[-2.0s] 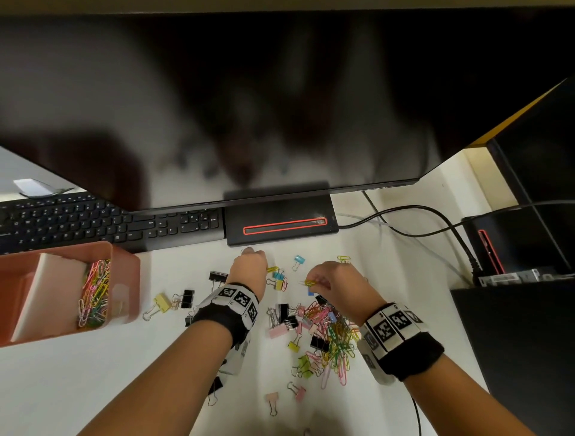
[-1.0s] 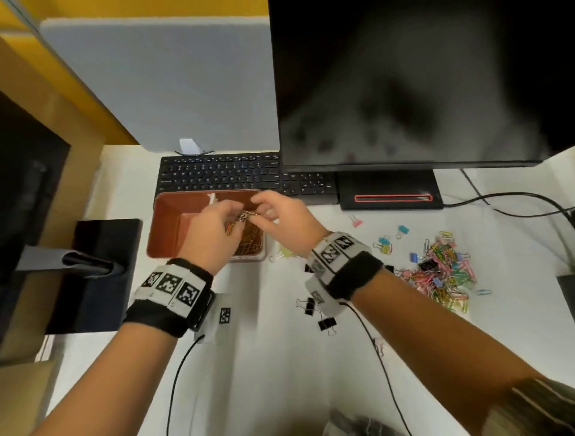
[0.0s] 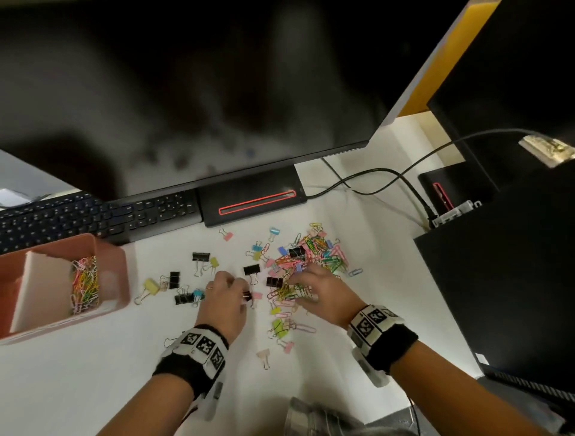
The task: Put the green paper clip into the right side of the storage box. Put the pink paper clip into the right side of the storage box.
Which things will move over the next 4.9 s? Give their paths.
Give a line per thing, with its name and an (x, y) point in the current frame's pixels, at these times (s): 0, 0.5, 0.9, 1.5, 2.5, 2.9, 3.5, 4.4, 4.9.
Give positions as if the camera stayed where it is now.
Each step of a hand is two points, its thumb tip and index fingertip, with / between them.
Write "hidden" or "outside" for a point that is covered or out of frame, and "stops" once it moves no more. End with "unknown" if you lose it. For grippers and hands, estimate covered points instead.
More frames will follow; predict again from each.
bunch of yellow and green paper clips: hidden hidden hidden hidden hidden hidden (306, 277) (31, 271) hidden
left hand: (240, 301)/(248, 288) (284, 299)/(287, 267) (283, 301)/(275, 282) (245, 283)/(251, 276) (209, 302)/(218, 293) (279, 297)/(271, 275) (272, 283)/(276, 279) (34, 280)/(37, 272) (148, 311)/(155, 294)
right hand: (298, 301)/(288, 283) (312, 293)/(303, 268) (310, 293)/(302, 272) (299, 259)/(299, 256) (245, 282)/(240, 269) (325, 306)/(328, 265) (312, 276)/(307, 276) (45, 272)/(39, 266) (242, 323)/(240, 309)

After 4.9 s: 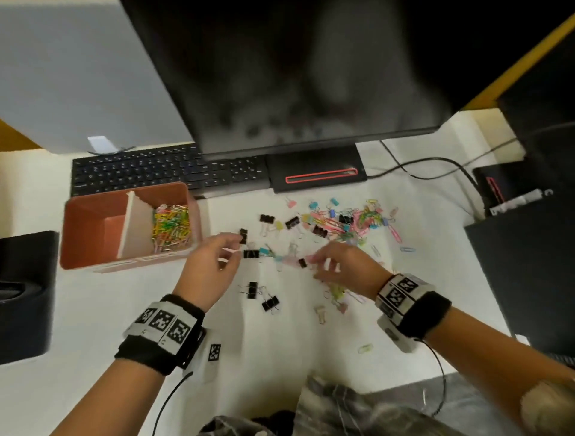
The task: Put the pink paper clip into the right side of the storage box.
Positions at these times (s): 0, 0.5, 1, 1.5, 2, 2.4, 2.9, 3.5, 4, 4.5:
pink paper clip: hidden hidden hidden hidden hidden (330, 242) (205, 225) hidden hidden hidden
bunch of pink and blue paper clips: hidden hidden hidden hidden (369, 246) (369, 242) (244, 209) hidden hidden hidden
left hand: (237, 253)/(243, 239) (342, 276)/(335, 262) (344, 275)/(339, 261) (333, 263)/(331, 253) (330, 257)/(331, 248) (325, 250)/(327, 246) (209, 231)/(210, 233) (228, 236)/(233, 230) (339, 256)/(328, 234) (329, 245)/(332, 234)
right hand: (314, 276)/(311, 264) (364, 348)/(364, 344) (371, 277)/(373, 277) (351, 252)/(347, 244) (365, 247)/(361, 243) (366, 243)/(362, 238) (250, 214)/(245, 210) (258, 242)/(256, 232) (350, 259)/(350, 227) (352, 244)/(347, 239)

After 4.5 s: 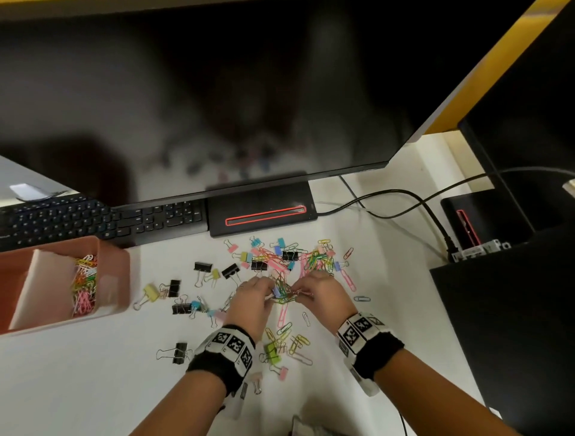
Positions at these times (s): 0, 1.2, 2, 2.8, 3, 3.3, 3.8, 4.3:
bunch of green and pink paper clips: hidden (290, 289) (78, 286) hidden hidden hidden hidden hidden
pink paper clip: hidden (309, 296) (176, 278) hidden hidden hidden hidden hidden
black binder clip: (289, 255) (289, 255) (289, 255) (289, 255) (289, 255) (288, 258) (294, 261) (297, 269)
left hand: (270, 297)/(275, 284) (287, 288)/(288, 283) (87, 292)/(86, 294) (145, 281)/(154, 278) (237, 276)/(244, 265) (272, 262)/(281, 246) (274, 256)/(274, 254) (273, 263)/(275, 263)
right hand: (296, 297)/(292, 289) (311, 299)/(307, 289) (180, 280)/(176, 282) (231, 281)/(231, 269) (289, 261)/(290, 249) (288, 263)/(295, 249) (294, 284)/(292, 246) (296, 274)/(293, 259)

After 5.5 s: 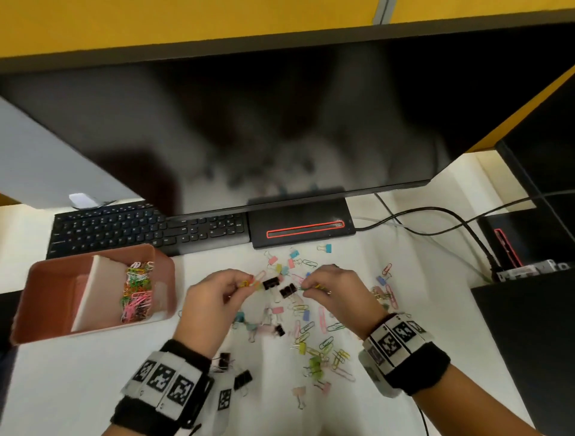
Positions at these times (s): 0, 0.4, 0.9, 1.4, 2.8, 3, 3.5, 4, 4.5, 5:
bunch of green and yellow paper clips: (311, 288) (109, 279) hidden hidden hidden hidden hidden hidden hidden hidden
bunch of pink paper clips: hidden hidden hidden hidden (339, 312) (339, 313) (332, 317) (325, 322) (325, 318) (344, 315)
left hand: (252, 289)/(253, 285) (86, 281)/(94, 287) (211, 305)/(219, 294) (299, 273)/(319, 260) (308, 276)/(307, 279) (308, 273)/(314, 272) (304, 338)/(300, 321) (301, 334)/(300, 319) (293, 328)/(300, 323) (287, 324)/(296, 311)
right hand: (303, 293)/(300, 289) (106, 285)/(105, 274) (301, 300)/(298, 285) (344, 284)/(341, 269) (339, 310)/(337, 307) (338, 309)/(336, 308) (333, 337)/(333, 337) (325, 320)/(324, 316) (332, 315)/(327, 314) (344, 315)/(344, 320)

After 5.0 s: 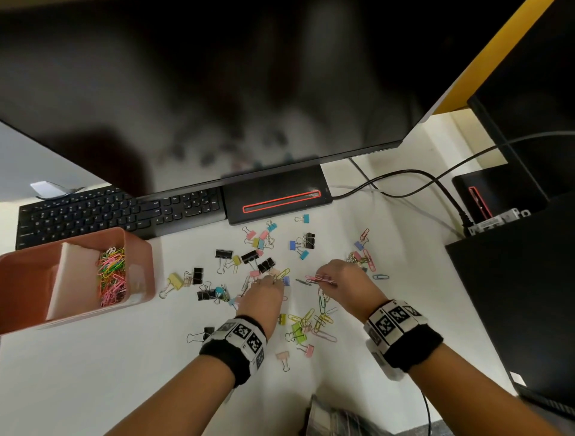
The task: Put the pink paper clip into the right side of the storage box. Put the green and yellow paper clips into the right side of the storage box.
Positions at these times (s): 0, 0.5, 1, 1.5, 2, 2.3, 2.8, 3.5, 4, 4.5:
bunch of pink paper clips: (321, 280) (269, 270) (76, 265) hidden hidden hidden hidden hidden hidden hidden
bunch of green and red paper clips: hidden hidden hidden hidden hidden hidden (318, 281) (351, 271) (326, 279) (323, 280)
left hand: (267, 295)/(276, 282) (236, 281)/(240, 285) (53, 275)/(68, 258) (261, 310)/(267, 302) (273, 293)/(272, 291) (277, 286)/(279, 286) (283, 271)/(285, 272) (310, 286)/(309, 290) (301, 278)/(309, 273) (293, 281)/(307, 271)
right hand: (320, 280)/(321, 285) (268, 272)/(270, 283) (71, 273)/(83, 248) (329, 318)/(333, 285) (318, 293)/(317, 281) (324, 306)/(324, 277) (324, 279)/(320, 276) (349, 273)/(345, 270) (332, 278)/(328, 277) (335, 274)/(328, 275)

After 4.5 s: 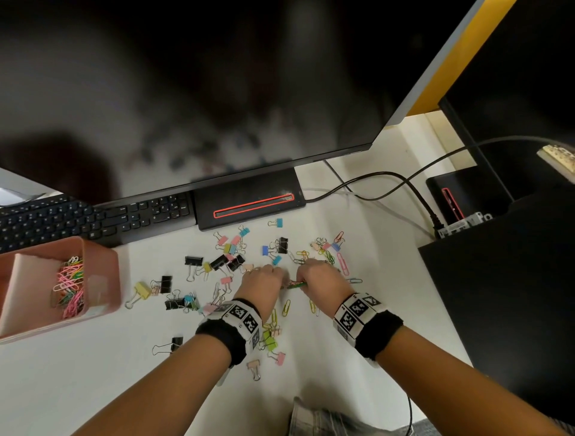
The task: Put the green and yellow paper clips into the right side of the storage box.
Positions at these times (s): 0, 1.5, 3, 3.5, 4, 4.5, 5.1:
yellow paper clip: hidden hidden hidden hidden (285, 304) (266, 297) (270, 290)
bunch of green and yellow paper clips: hidden hidden (303, 302) (307, 293) (309, 292) (300, 260) (308, 277)
left hand: (264, 287)/(279, 276) (189, 323)/(197, 318) (268, 321)/(268, 317) (267, 314)/(270, 312) (285, 299)/(286, 297) (268, 299)/(264, 293) (262, 291)/(267, 292)
right hand: (307, 279)/(301, 280) (272, 304)/(267, 285) (309, 303)/(310, 308) (312, 295)/(303, 287) (316, 289)/(308, 287) (307, 267)/(299, 249) (308, 279)/(307, 272)

